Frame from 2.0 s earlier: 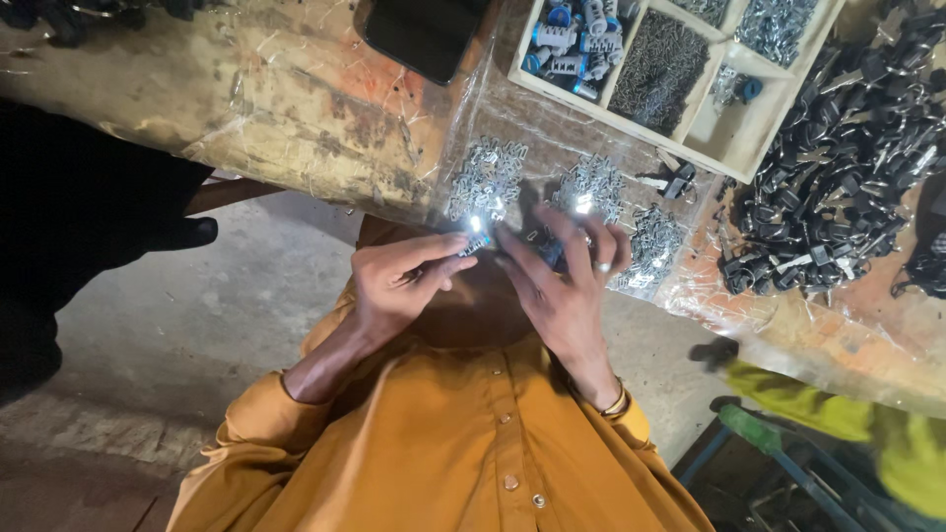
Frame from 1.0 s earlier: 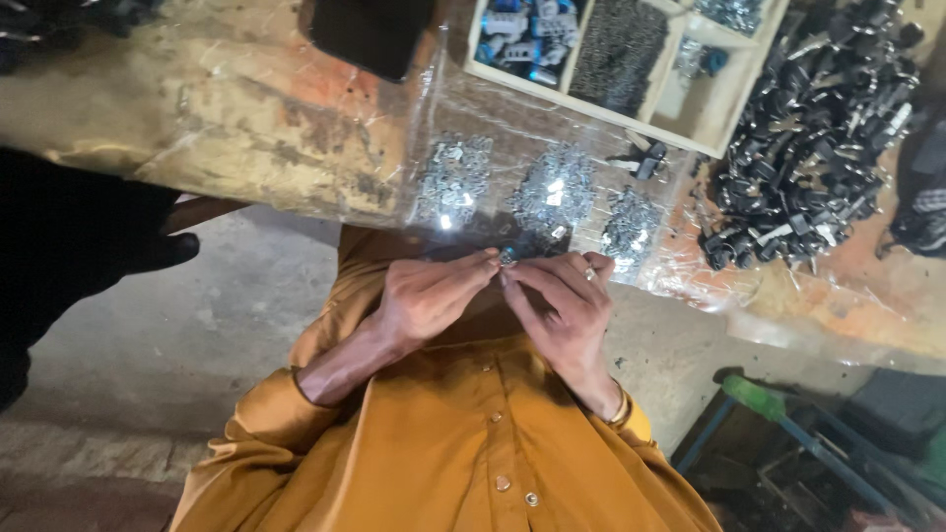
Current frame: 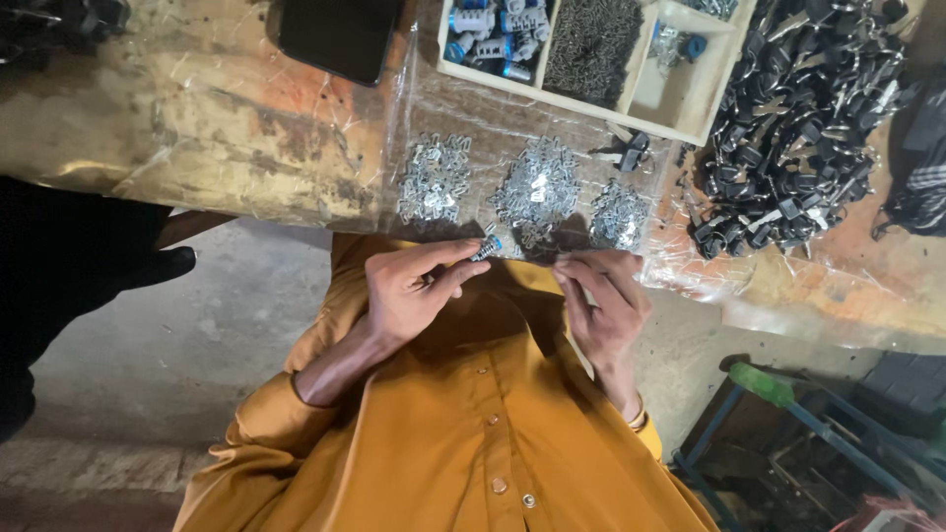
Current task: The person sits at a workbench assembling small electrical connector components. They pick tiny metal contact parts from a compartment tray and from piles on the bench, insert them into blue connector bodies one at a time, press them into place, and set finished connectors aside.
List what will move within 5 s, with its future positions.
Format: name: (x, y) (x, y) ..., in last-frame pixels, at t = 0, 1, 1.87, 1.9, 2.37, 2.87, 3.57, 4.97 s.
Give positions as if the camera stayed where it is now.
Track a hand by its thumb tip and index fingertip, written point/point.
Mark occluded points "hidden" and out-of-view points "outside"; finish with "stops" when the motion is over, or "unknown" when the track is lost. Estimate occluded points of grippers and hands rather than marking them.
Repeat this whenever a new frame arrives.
blue-capped metal cylinder: (486, 248) (497, 290) (504, 258) (502, 257) (514, 293) hidden hidden hidden
black-headed key set: (627, 151) (627, 151) (577, 252) (575, 256) hidden hidden hidden hidden
left hand: (475, 266)/(474, 243) (493, 301)/(495, 280) (505, 270)/(497, 243) (504, 270)/(495, 244) (493, 309)/(472, 275) (494, 332)/(484, 293) (497, 111)/(495, 92) (624, 10)/outside
right hand: (552, 269)/(561, 263) (520, 270)/(528, 252) (560, 263)/(568, 243) (554, 267)/(562, 246) (571, 298)/(553, 282) outside (734, 184)/(760, 155) (651, 156)/(674, 132)

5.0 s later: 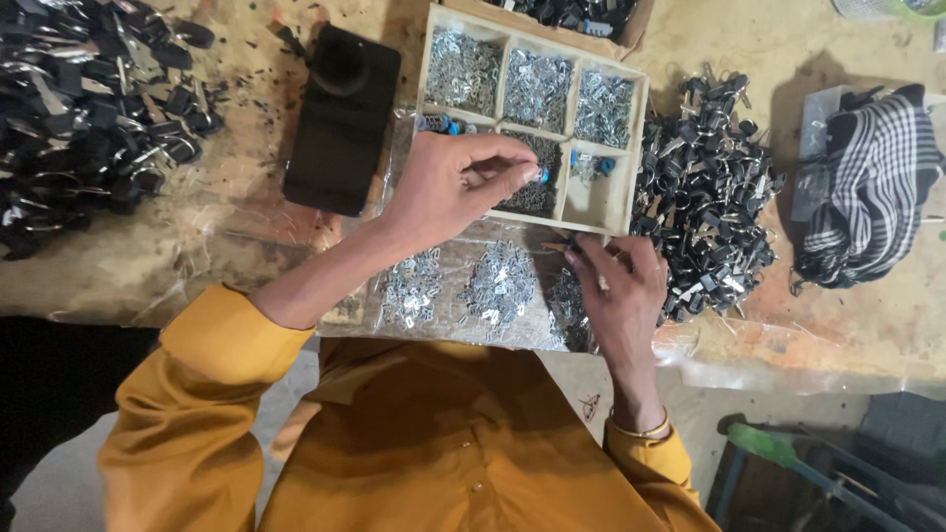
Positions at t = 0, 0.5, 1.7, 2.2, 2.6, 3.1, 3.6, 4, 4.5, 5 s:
blue-capped metal cylinder: (534, 174) (532, 170) (518, 154) (515, 158) (516, 155) (515, 160) (520, 148) (521, 152) stops
left hand: (528, 175)/(536, 161) (522, 187)/(528, 156) (518, 169)/(513, 142) (513, 171)/(510, 149) (513, 169)/(511, 146) (515, 173)/(511, 150) (507, 163)/(507, 141) (508, 164)/(513, 142) (513, 168)/(510, 147) (510, 167)/(511, 153)
right hand: (574, 258)/(586, 240) (534, 193)/(551, 177) (537, 153)/(538, 142) (529, 159)/(527, 146) (532, 159)/(539, 145) (528, 163)/(529, 153) (529, 178)/(534, 157) (541, 143)/(548, 140) (529, 156)/(533, 146) (533, 157)/(531, 143)

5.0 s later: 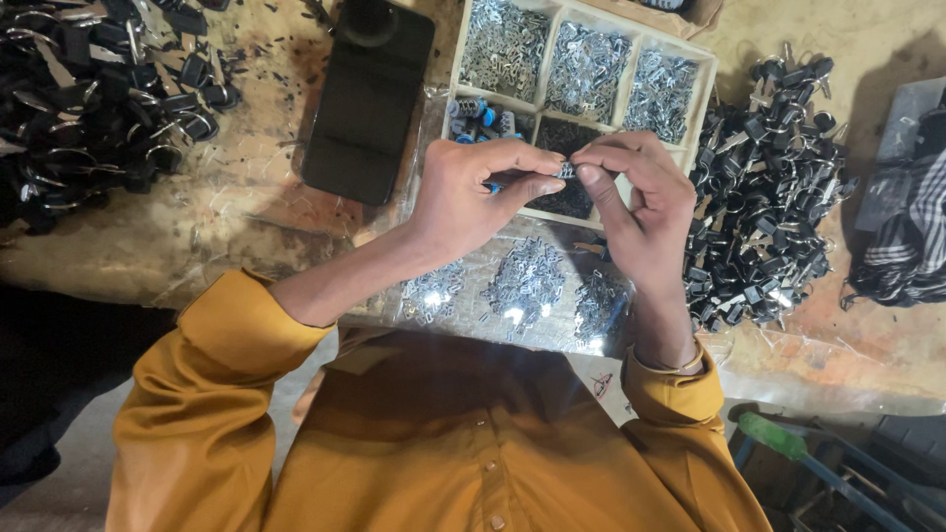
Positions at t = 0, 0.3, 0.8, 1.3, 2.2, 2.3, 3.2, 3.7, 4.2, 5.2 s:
blue-capped metal cylinder: (566, 170) (563, 168) (571, 166) (568, 167) (556, 172) (555, 175) (554, 224) (477, 343) (492, 352) (476, 349)
left hand: (553, 182)/(556, 166) (549, 179)/(552, 164) (552, 179)/(549, 163) (552, 180)/(552, 165) (546, 185)/(550, 170) (546, 189)/(551, 175) (536, 234)/(537, 216) (468, 353)/(467, 328) (480, 365)/(478, 346) (455, 361)/(461, 343)
right hand: (581, 171)/(580, 155) (581, 177)/(572, 158) (589, 161)/(597, 156) (603, 160)/(606, 150) (576, 181)/(573, 165) (578, 184)/(566, 161) (569, 306)/(588, 304) (519, 369)/(537, 356) (529, 368)/(534, 359) (504, 365)/(507, 363)

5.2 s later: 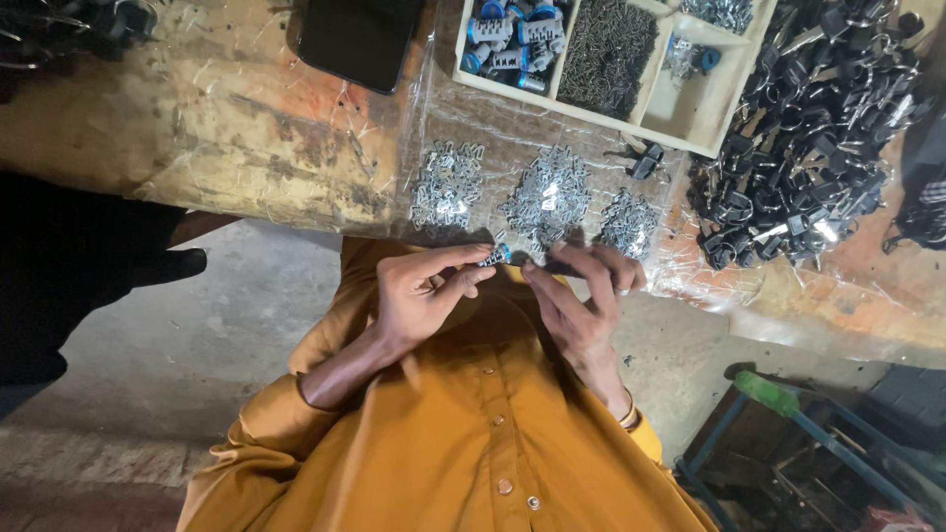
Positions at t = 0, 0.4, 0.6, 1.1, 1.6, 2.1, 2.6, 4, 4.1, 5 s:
blue-capped metal cylinder: (495, 256) (498, 256) (498, 257) (493, 259) (476, 249) (487, 253) (455, 250) (491, 262) (490, 262) (481, 256)
left hand: (471, 269)/(479, 248) (480, 271)/(485, 248) (481, 271)/(484, 250) (479, 274)/(481, 252) (456, 263)/(460, 245) (474, 269)/(475, 248) (440, 268)/(439, 248) (478, 282)/(480, 263) (478, 280)/(477, 262) (470, 275)/(469, 252)
right hand: (527, 274)/(532, 269) (524, 269)/(531, 262) (521, 267)/(530, 262) (511, 270)/(528, 257) (499, 276)/(501, 263) (503, 267)/(511, 255) (479, 266)/(476, 248) (514, 281)/(532, 272) (506, 281)/(524, 271) (499, 271)/(508, 264)

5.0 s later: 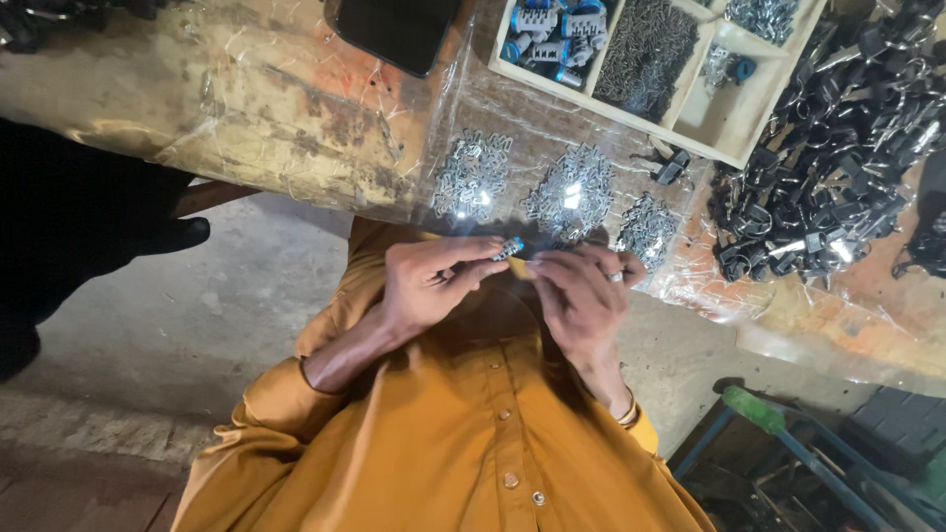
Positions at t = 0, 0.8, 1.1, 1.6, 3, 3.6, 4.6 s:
blue-capped metal cylinder: (508, 248) (536, 251) (546, 253) (544, 246) (544, 255) (535, 284) (551, 275)
black-headed key set: (667, 166) (667, 166) (667, 166) (667, 166) (667, 166) (667, 166) (637, 275)
left hand: (495, 266)/(497, 242) (513, 267)/(521, 257) (528, 266)/(532, 249) (523, 260)/(529, 240) (512, 274)/(526, 261) (528, 291)/(518, 279) (538, 270)/(479, 262)
right hand: (524, 265)/(535, 258) (536, 274)/(543, 263) (611, 244)/(633, 225) (598, 264)/(638, 235) (547, 281)/(566, 261) (541, 299)/(549, 275) (627, 273)/(648, 258)

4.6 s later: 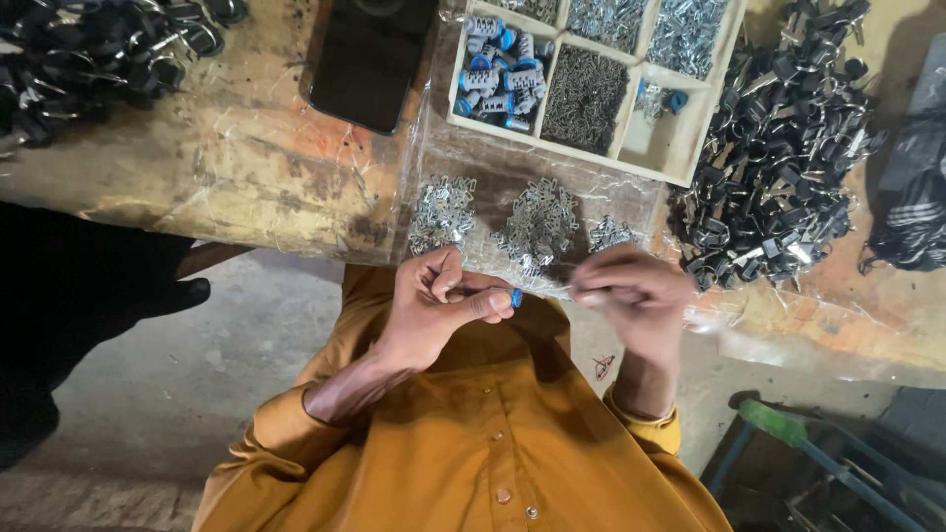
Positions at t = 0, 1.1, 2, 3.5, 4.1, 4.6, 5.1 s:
black-headed key set: hidden hidden hidden (634, 186) (624, 167) stops
left hand: (497, 295)/(443, 293) (487, 342)/(465, 331) (509, 144)/(503, 128) (589, 75)/(600, 49) (574, 88)/(587, 55) (576, 74)/(586, 37) (574, 77)/(580, 46)

